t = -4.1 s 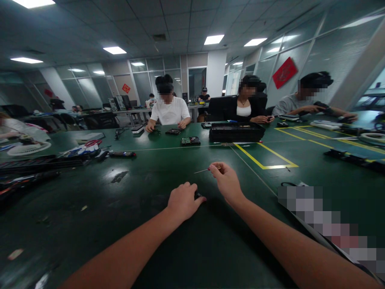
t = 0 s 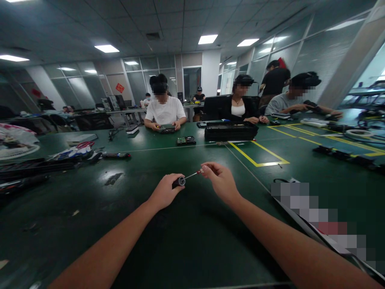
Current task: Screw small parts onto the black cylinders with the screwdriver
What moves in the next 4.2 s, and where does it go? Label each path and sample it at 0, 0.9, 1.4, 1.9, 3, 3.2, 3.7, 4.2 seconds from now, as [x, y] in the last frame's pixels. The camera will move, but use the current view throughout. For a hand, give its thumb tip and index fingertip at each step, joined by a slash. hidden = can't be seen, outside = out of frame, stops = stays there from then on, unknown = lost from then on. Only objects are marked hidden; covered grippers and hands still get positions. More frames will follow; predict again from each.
thin screwdriver with red handle: [199, 172] [198, 173] [198, 175] [198, 179] [204, 174] [205, 173] [209, 167] [208, 168]
black cylinder with silver rim: [179, 182] [178, 182] [179, 184] [179, 184] [180, 185] [178, 183] [186, 187] hidden
left hand: [183, 187]/[186, 178] [183, 187]/[185, 175] [184, 188]/[186, 179] [184, 189]/[186, 179] [185, 189]/[187, 179] [183, 187]/[184, 179] [192, 192]/[190, 182] [195, 186]/[194, 186]
right hand: [203, 167]/[200, 168] [201, 168]/[203, 175] [201, 172]/[198, 173] [201, 172]/[196, 170] [210, 163]/[208, 169] [211, 163]/[208, 169] [217, 158]/[214, 162] [216, 158]/[213, 163]

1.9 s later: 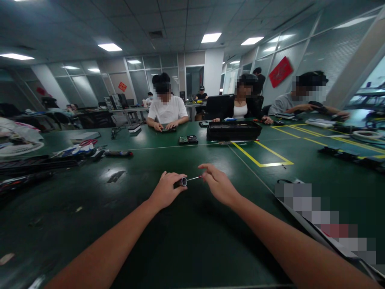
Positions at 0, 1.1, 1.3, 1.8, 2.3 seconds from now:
thin screwdriver with red handle: [200, 177] [206, 173] [207, 172] [212, 166] [211, 167]
left hand: [185, 187]/[187, 178] [187, 188]/[188, 177] [185, 185]/[185, 177] [194, 191]/[192, 180] [197, 184]/[196, 184]
right hand: [203, 171]/[198, 169] [212, 162]/[210, 168] [214, 162]/[210, 168] [220, 157]/[216, 162] [218, 157]/[215, 162]

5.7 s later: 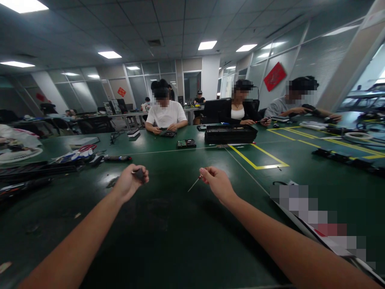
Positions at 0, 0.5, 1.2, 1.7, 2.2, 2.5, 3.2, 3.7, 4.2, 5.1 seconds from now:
black cylinder with silver rim: [139, 174] [178, 185] [178, 186] [180, 187] [178, 186] [179, 187] [180, 187] [181, 187] [178, 184] [181, 186]
left hand: [141, 169]/[143, 171] [184, 189]/[184, 184] [184, 191]/[186, 181] [186, 192]/[187, 181] [185, 191]/[186, 180] [184, 192]/[186, 181] [185, 192]/[187, 183] [187, 193]/[188, 184] [184, 189]/[185, 179] [187, 191]/[188, 181]
right hand: [201, 169]/[201, 176] [205, 167]/[202, 169] [200, 171]/[201, 177] [205, 167]/[207, 183] [201, 170]/[206, 185] [200, 176]/[197, 178] [200, 175]/[196, 173] [203, 175]/[198, 171] [198, 175]/[198, 174] [202, 169]/[200, 174]

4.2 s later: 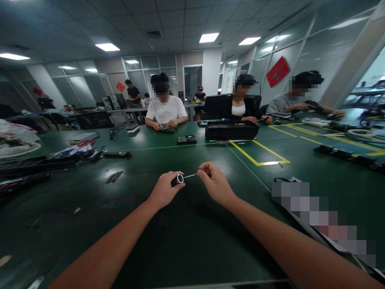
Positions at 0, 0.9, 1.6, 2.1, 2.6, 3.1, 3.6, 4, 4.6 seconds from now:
thin screwdriver with red handle: [197, 174] [199, 172] [201, 176] [199, 175] [200, 176] [206, 173] [202, 173] [203, 171] [207, 167]
black cylinder with silver rim: [177, 180] [181, 182] [182, 184] [180, 182] [180, 183] [183, 184] [182, 186] [181, 185] [186, 189]
left hand: [184, 185]/[184, 175] [187, 187]/[188, 176] [187, 189]/[189, 178] [186, 187]/[187, 177] [185, 187]/[186, 176] [188, 189]/[190, 177] [187, 191]/[189, 179] [188, 190]/[188, 179] [193, 195]/[191, 184]
right hand: [199, 171]/[198, 169] [202, 164]/[200, 170] [204, 166]/[199, 169] [202, 170]/[198, 164] [203, 169]/[198, 171] [209, 165]/[208, 170] [204, 165]/[202, 170] [206, 164]/[204, 168] [212, 161]/[208, 163]

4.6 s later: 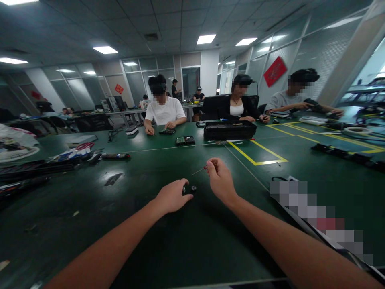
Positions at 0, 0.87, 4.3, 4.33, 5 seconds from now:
thin screwdriver with red handle: [205, 168] [203, 169] hidden hidden [197, 173]
black cylinder with silver rim: [184, 190] [143, 168] hidden hidden hidden
black cylinder with silver rim: hidden hidden [79, 175] [90, 173] [176, 183]
left hand: [191, 196]/[189, 185] [146, 162]/[149, 161] [79, 169]/[88, 170] [89, 169]/[97, 169] [179, 187]/[182, 180]
right hand: [209, 162]/[206, 164] [208, 162]/[205, 165] [198, 168]/[198, 175] [199, 168]/[198, 175] [201, 167]/[198, 168]

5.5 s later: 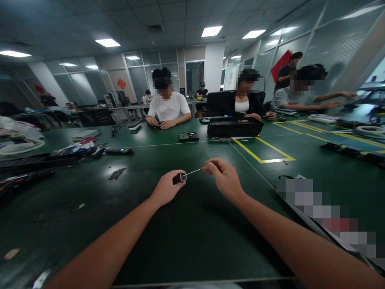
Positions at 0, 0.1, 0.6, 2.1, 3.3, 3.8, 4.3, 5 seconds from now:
black cylinder with silver rim: [180, 178] [179, 178] [179, 177] [179, 180] [180, 178] [182, 180] [182, 180] [175, 172]
small dark insert part: hidden hidden hidden hidden hidden [186, 179] [187, 180] [196, 185]
left hand: [184, 182]/[186, 173] [184, 182]/[186, 173] [183, 182]/[186, 172] [185, 184]/[187, 175] [184, 182]/[186, 172] [186, 185]/[188, 174] [186, 185]/[188, 174] [180, 175]/[179, 164]
right hand: [208, 163]/[205, 164] [207, 164]/[203, 165] [204, 164]/[206, 174] [199, 173]/[196, 169] [211, 159]/[208, 165] [205, 163]/[203, 168] [206, 163]/[204, 167] [211, 160]/[210, 159]

